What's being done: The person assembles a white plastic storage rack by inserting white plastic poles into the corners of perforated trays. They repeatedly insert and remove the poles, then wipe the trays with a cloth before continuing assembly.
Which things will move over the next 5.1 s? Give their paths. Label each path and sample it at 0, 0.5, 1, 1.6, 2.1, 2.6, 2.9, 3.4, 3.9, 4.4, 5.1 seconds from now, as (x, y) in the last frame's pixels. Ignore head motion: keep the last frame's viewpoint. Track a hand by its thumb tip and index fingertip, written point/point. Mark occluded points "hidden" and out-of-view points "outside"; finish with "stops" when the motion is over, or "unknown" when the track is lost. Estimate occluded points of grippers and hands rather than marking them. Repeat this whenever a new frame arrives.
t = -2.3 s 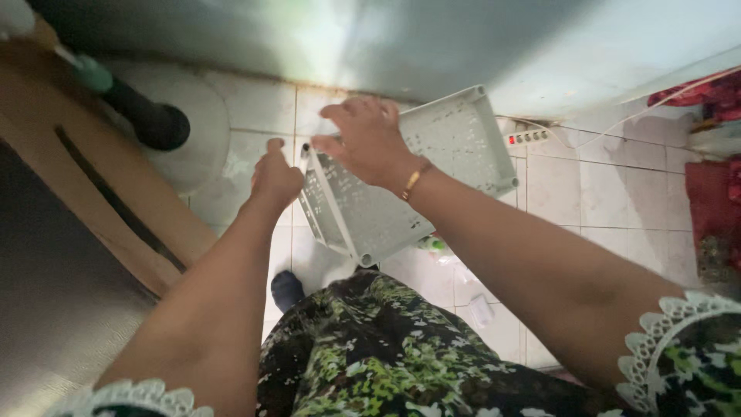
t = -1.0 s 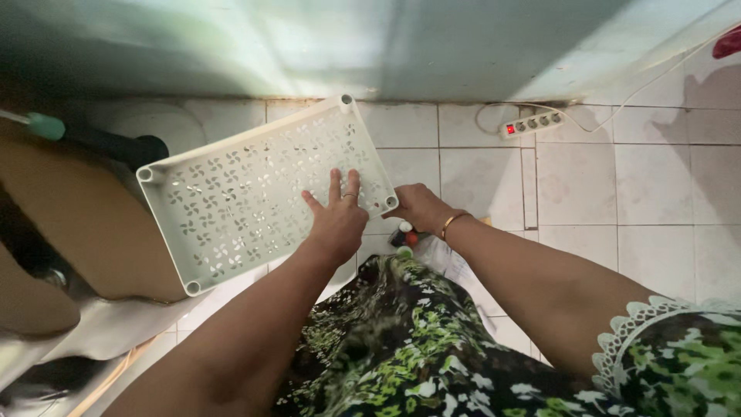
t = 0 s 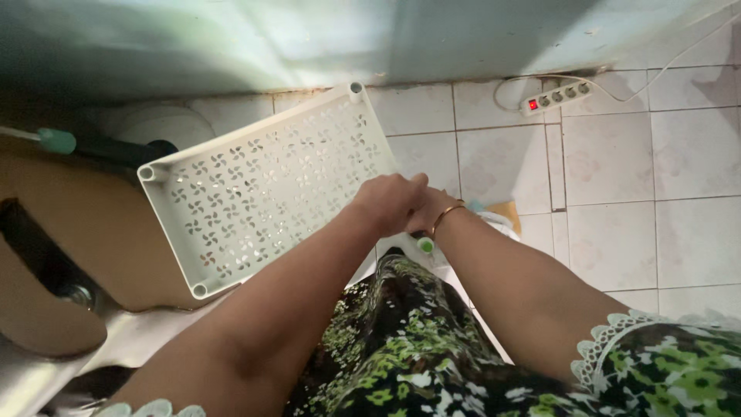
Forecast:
white perforated plastic tray: (272, 191) (267, 195) (255, 195) (256, 205) (266, 195) (268, 183) (263, 184) (263, 177) (238, 181) (209, 233) outside
left hand: (411, 212)/(413, 191) (414, 220)/(410, 198) (400, 204)/(395, 177) (393, 189)/(390, 164) (387, 236)/(409, 207) (368, 98)/(343, 91) (370, 117)/(345, 107) (381, 112)/(351, 105) (384, 117)/(347, 107) (274, 111)/(238, 74) outside
right hand: (392, 199)/(390, 198) (389, 196)/(379, 199) (390, 209)/(394, 192) (389, 193)/(390, 190) (406, 158)/(397, 137) (370, 112)/(360, 104) (364, 119)/(357, 115) (379, 122)/(373, 118) (380, 146)/(374, 130) (357, 167)/(344, 124) (212, 232)/(208, 225)

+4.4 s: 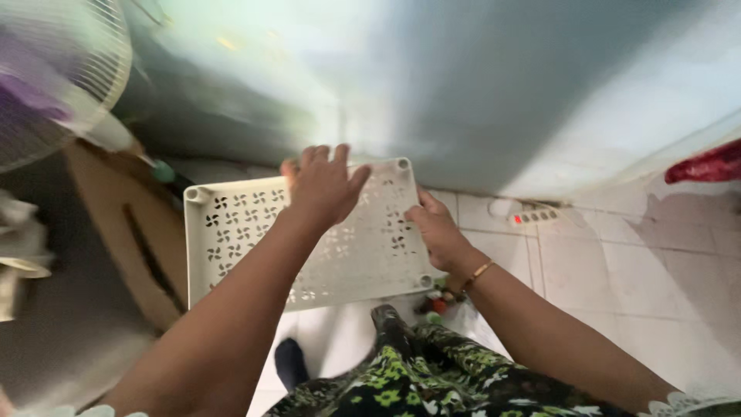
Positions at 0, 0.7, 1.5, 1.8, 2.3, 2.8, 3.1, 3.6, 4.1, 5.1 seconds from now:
white perforated plastic tray: (307, 237) (165, 295) outside outside outside outside hidden hidden hidden hidden
white plastic pole: hidden hidden hidden hidden hidden (433, 282) (433, 282) (416, 284) (423, 285) (427, 289)
left hand: (367, 169)/(343, 149) outside/(29, 316) outside outside outside outside (232, 237)/(216, 200) (292, 276)/(292, 256) (316, 279)/(319, 263) (358, 294)/(355, 282)
right hand: (405, 213)/(397, 188) (325, 227)/(317, 226) outside outside (262, 306)/(267, 295) (440, 255)/(437, 257) (463, 276)/(462, 272) (439, 294)/(437, 289) (443, 293)/(445, 290) (445, 291)/(446, 294)

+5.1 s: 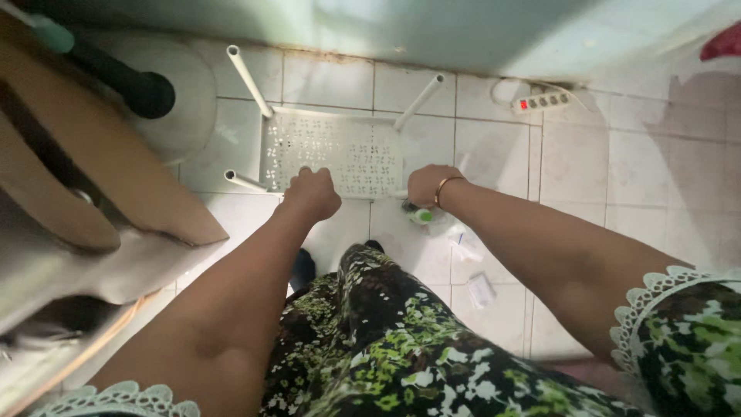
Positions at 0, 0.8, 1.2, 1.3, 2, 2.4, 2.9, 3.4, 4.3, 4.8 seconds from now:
white plastic wheeled rack: (336, 153) (329, 140) (346, 138) (346, 138) (335, 162) (335, 172) (339, 168) (350, 160) (347, 164) (352, 159)
white plastic pole: (404, 193) (372, 162) (354, 143) (351, 143) hidden hidden hidden (348, 123) stops
white plastic pole: (247, 182) (247, 182) (247, 182) (247, 182) (189, 169) (105, 166) (118, 145) (225, 123) (253, 230) (253, 230)
white plastic pole: (250, 81) (250, 81) (250, 81) (250, 81) (250, 81) (250, 81) (250, 81) (250, 81) outside outside
left hand: (327, 195)/(324, 182) (310, 203)/(304, 190) (278, 204)/(267, 203) (280, 205)/(266, 203) (273, 180)/(251, 165) (261, 141)/(250, 134) (262, 128)/(248, 112) (265, 132)/(249, 124) (274, 131)/(257, 99) (262, 133)/(258, 91)
right hand: (425, 196)/(425, 199) (415, 159)/(412, 157) (388, 157)/(379, 140) (387, 158)/(375, 144) (180, 178)/(191, 161) (98, 53)/(158, 96) (116, 14)/(167, 50) outside/(262, 7) (238, 21)/outside outside

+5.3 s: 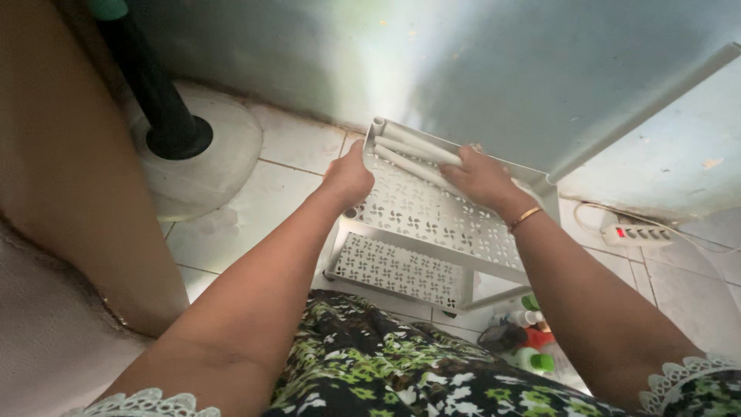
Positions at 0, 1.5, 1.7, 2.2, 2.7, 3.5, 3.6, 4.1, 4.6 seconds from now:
white plastic pole: (643, 114) (641, 119) (640, 121) (635, 122) (636, 113) (444, 169) (438, 173) stops
left hand: (361, 175)/(362, 142) (359, 178)/(364, 148) (359, 175)/(363, 137) (360, 175)/(367, 143) (357, 176)/(363, 145) (368, 155)/(371, 165) (345, 151)/(353, 166) (356, 236)/(353, 231) (364, 224)/(353, 229)
right hand: (441, 168)/(455, 169) (600, 115)/(590, 141) (598, 115)/(587, 139) (582, 139)/(586, 151) (575, 131)/(578, 149) (459, 194)/(462, 189) (459, 195)/(463, 183) (353, 228)/(342, 193) (342, 198)/(341, 184)

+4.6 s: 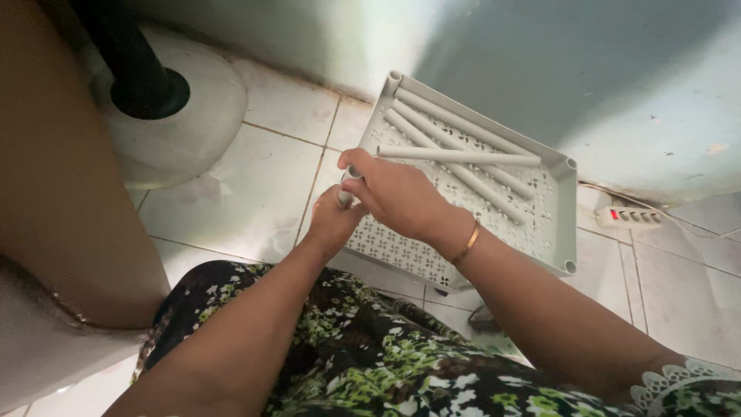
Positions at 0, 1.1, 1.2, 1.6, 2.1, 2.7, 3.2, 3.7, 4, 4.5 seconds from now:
white plastic wheeled rack: (465, 185) (470, 198) (470, 198) (472, 196) (466, 201) (470, 196) (470, 200) (477, 201) (475, 203) (482, 200)
left hand: (368, 204)/(355, 208) (373, 216)/(364, 217) (379, 231)/(371, 194) (374, 233)/(362, 200) (372, 224)/(361, 227) (383, 224)/(355, 184) (373, 223)/(379, 201) (389, 223)/(368, 199) (377, 218)/(385, 203) (372, 204)/(370, 213)
right hand: (349, 183)/(347, 165) (359, 213)/(350, 190) (360, 220)/(349, 196) (358, 201)/(355, 181) (353, 212)/(345, 189) (358, 203)/(354, 184) (356, 216)/(347, 189) (363, 208)/(356, 186) (362, 217)/(354, 195) (368, 202)/(361, 182)

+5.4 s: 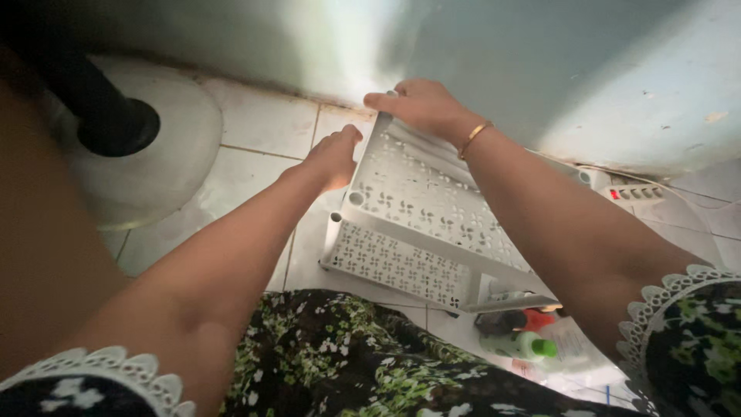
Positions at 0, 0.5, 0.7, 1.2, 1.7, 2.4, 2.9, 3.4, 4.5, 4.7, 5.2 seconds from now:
white plastic wheeled rack: (446, 203) (469, 207) (463, 211) (464, 209) (460, 215) (413, 161) (412, 160) (405, 154) (393, 157) stops
left hand: (360, 169)/(356, 139) (381, 129)/(390, 136) (377, 124)/(387, 132) (360, 140)/(354, 138) (370, 224)/(359, 216) (393, 251)/(384, 214) (448, 268)/(457, 243) (459, 258)/(451, 243) (454, 272)/(458, 258) (443, 259)/(438, 250) (406, 269)/(415, 250)
right hand: (374, 101)/(399, 106) (373, 114)/(387, 106) (370, 119)/(387, 118) (381, 91)/(397, 103) (554, 215)/(565, 225) (497, 196)/(471, 233) (419, 250)/(447, 235) (417, 235)/(442, 236) (409, 246)/(434, 245) (419, 241)/(443, 243) (479, 204)/(481, 210)

